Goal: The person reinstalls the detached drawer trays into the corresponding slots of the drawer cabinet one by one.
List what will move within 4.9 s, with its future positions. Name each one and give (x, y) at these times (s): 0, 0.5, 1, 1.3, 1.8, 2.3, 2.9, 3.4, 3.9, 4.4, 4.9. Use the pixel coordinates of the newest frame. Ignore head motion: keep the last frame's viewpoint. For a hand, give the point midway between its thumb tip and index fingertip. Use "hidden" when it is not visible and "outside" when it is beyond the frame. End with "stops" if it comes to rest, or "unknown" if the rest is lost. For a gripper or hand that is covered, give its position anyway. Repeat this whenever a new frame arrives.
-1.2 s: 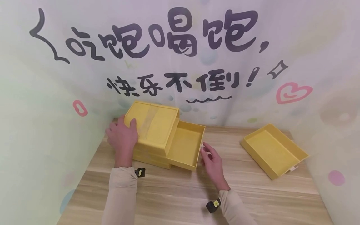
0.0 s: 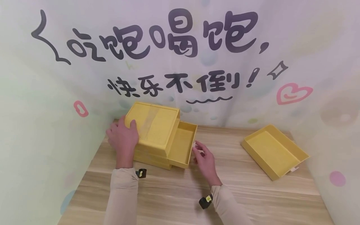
yellow drawer tray: (182, 144) (180, 144) (180, 143) (179, 144) (178, 143) (177, 143) (176, 143) (175, 143) (174, 143) stops
right hand: (193, 144) (190, 143) (188, 143) (186, 143) (185, 142) (181, 142) (179, 141) (177, 141) stops

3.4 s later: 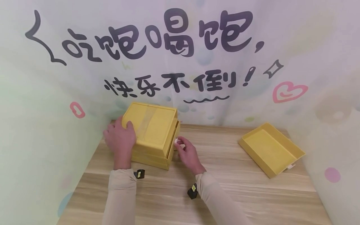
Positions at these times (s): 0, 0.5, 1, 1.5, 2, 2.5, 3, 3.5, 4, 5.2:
right hand: (175, 141) (174, 140) (173, 140) (172, 140) (174, 143) (194, 146) (229, 148) (267, 159) (290, 167) (288, 167)

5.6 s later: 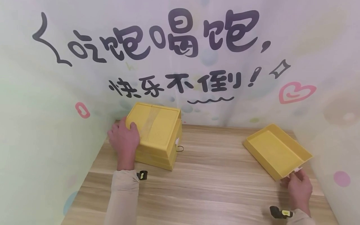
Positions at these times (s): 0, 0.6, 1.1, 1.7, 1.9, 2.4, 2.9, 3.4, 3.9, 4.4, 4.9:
yellow drawer tray: (277, 151) (277, 151) (276, 151) (275, 152) (275, 152) (275, 152) (275, 153) (274, 152) (272, 149) (271, 146) (270, 142)
right hand: (293, 168) (293, 165) (293, 167) (292, 170) (292, 169) (293, 169) (294, 170) (294, 168) (292, 165) (293, 162) (293, 157)

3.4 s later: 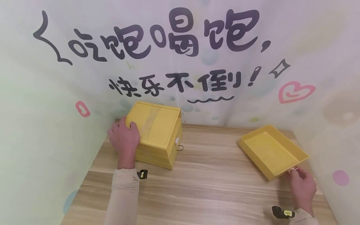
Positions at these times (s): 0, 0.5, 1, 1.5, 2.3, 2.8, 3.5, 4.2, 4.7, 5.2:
yellow drawer tray: (273, 151) (271, 149) (271, 145) (270, 141) (263, 136) (246, 136) (229, 139) (217, 138) (209, 139) (204, 142)
right hand: (293, 168) (291, 164) (292, 161) (292, 156) (287, 150) (270, 148) (255, 148) (244, 146) (236, 145) (232, 147)

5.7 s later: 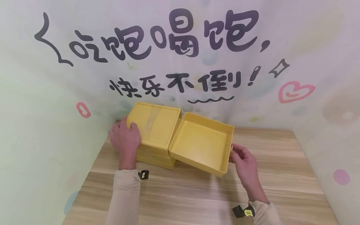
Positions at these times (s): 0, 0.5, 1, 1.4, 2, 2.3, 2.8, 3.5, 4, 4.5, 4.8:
yellow drawer tray: (201, 143) (200, 143) (200, 142) (198, 141) (195, 140) (194, 139) (192, 139) (191, 138) (189, 137) stops
right hand: (229, 148) (228, 146) (227, 144) (225, 142) (220, 140) (218, 141) (213, 142) (211, 140) (208, 138) (206, 137) (205, 136)

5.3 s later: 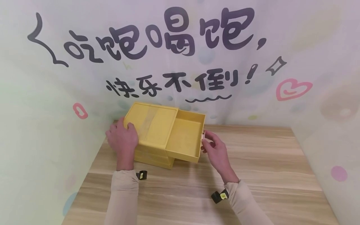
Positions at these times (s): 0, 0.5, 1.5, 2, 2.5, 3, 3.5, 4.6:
right hand: (202, 135) (200, 136) (196, 135) (194, 134) (192, 134) (191, 134) stops

